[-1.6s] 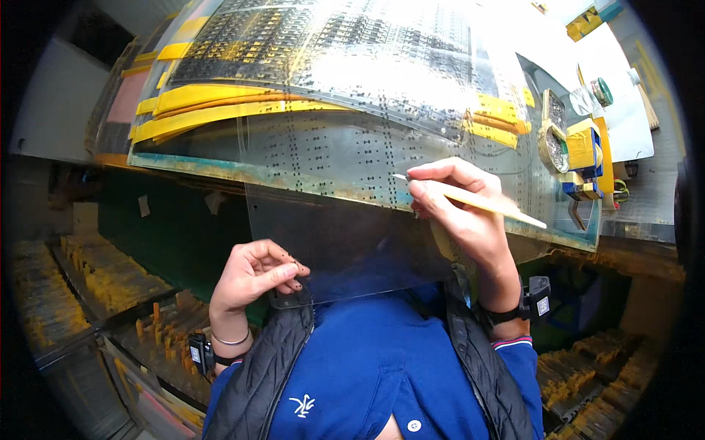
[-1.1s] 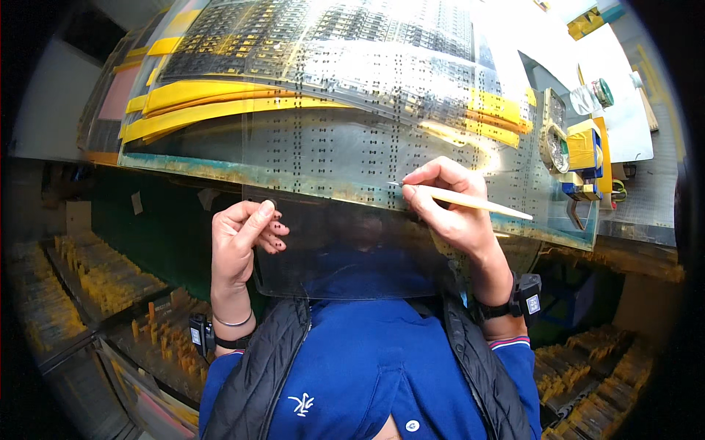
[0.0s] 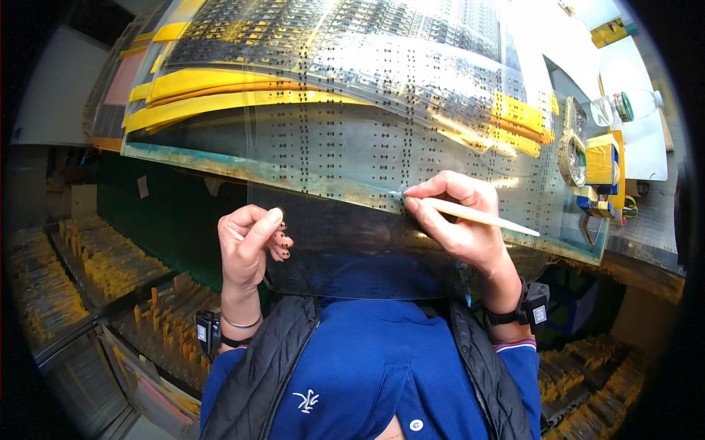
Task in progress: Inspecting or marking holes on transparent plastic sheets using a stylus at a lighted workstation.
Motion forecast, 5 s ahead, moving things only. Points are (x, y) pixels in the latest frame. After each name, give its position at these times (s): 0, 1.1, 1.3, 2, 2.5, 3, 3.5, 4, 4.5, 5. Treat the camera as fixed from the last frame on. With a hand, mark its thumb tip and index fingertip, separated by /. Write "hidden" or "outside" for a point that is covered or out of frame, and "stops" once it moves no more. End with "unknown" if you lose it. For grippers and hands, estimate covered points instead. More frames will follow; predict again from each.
transparent plastic sheet with black dot pattern: (380, 159) (381, 158) (386, 154) (395, 149) (397, 146) (397, 145) (398, 141) (377, 117) (402, 109) (399, 107)
cream-colored stylus with metal tip: (466, 213) (475, 208) (545, 235) (455, 213) (459, 196) (461, 196) (434, 242) (506, 260) (461, 216) (524, 252)
left hand: (273, 212)/(276, 226) (275, 202)/(281, 217) (277, 195)/(283, 210) (297, 185)/(305, 198) (298, 185)/(306, 199) (298, 185)/(307, 200) (302, 185)/(313, 198) (286, 187)/(306, 163) (343, 195)/(349, 175) (363, 220)/(365, 179)
right hand: (412, 204)/(412, 197) (450, 197)/(439, 173) (519, 218)/(472, 192) (399, 200)/(399, 192) (404, 186)/(400, 179) (404, 188)/(400, 183) (407, 230)/(395, 207) (478, 216)/(468, 189) (434, 195)/(432, 167) (487, 249)/(476, 223)

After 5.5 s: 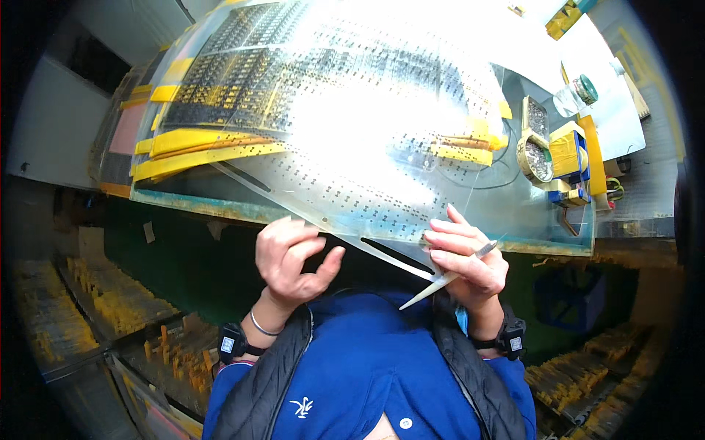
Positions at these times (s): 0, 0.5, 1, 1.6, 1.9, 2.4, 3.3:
transparent plastic sheet with black dot pattern: (355, 134) (360, 132) (362, 147) (360, 147) (360, 147) (360, 147) (355, 136)
cream-colored stylus with metal tip: (452, 275) (455, 283) (475, 218) (459, 236) (458, 233) (454, 234) (442, 239)
left hand: (339, 246)/(318, 229) (358, 296)/(359, 289) (353, 260)/(348, 215) (343, 251)/(349, 223) (342, 249)/(350, 224) (341, 248)/(349, 223) (350, 242)/(356, 203)
right hand: (427, 259)/(430, 253) (427, 294)/(443, 268) (450, 196)/(416, 197) (408, 231)/(411, 229) (408, 230)/(412, 227) (407, 234)/(411, 232) (393, 234)/(391, 228)

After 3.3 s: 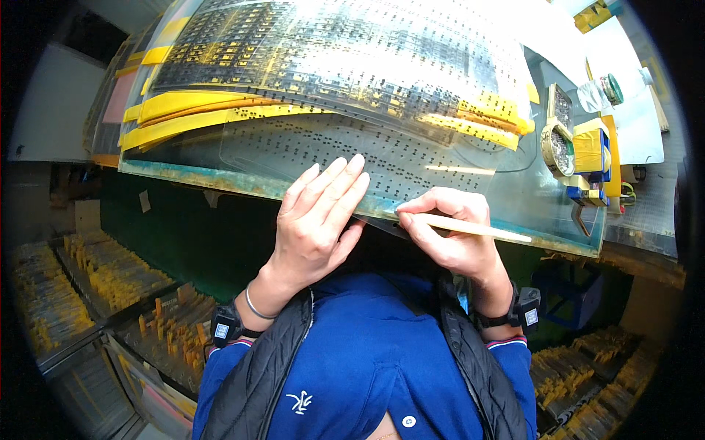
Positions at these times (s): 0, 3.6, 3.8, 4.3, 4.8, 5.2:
transparent plastic sheet with black dot pattern: (369, 101) (370, 103) (391, 107) (396, 98) (401, 109) (355, 67)
cream-colored stylus with metal tip: (460, 225) (486, 288) (543, 255) (515, 248) (562, 247) (547, 217)
left hand: (355, 220)/(366, 178) (350, 231)/(363, 188) (361, 264)/(375, 246) (388, 272)/(395, 240) (377, 253)/(394, 243) (212, 178)/(236, 151)
right hand: (406, 215)/(404, 208) (459, 303)/(423, 285) (528, 219)/(506, 207) (488, 215)/(487, 199) (584, 249)/(567, 211) (539, 207)/(545, 201)

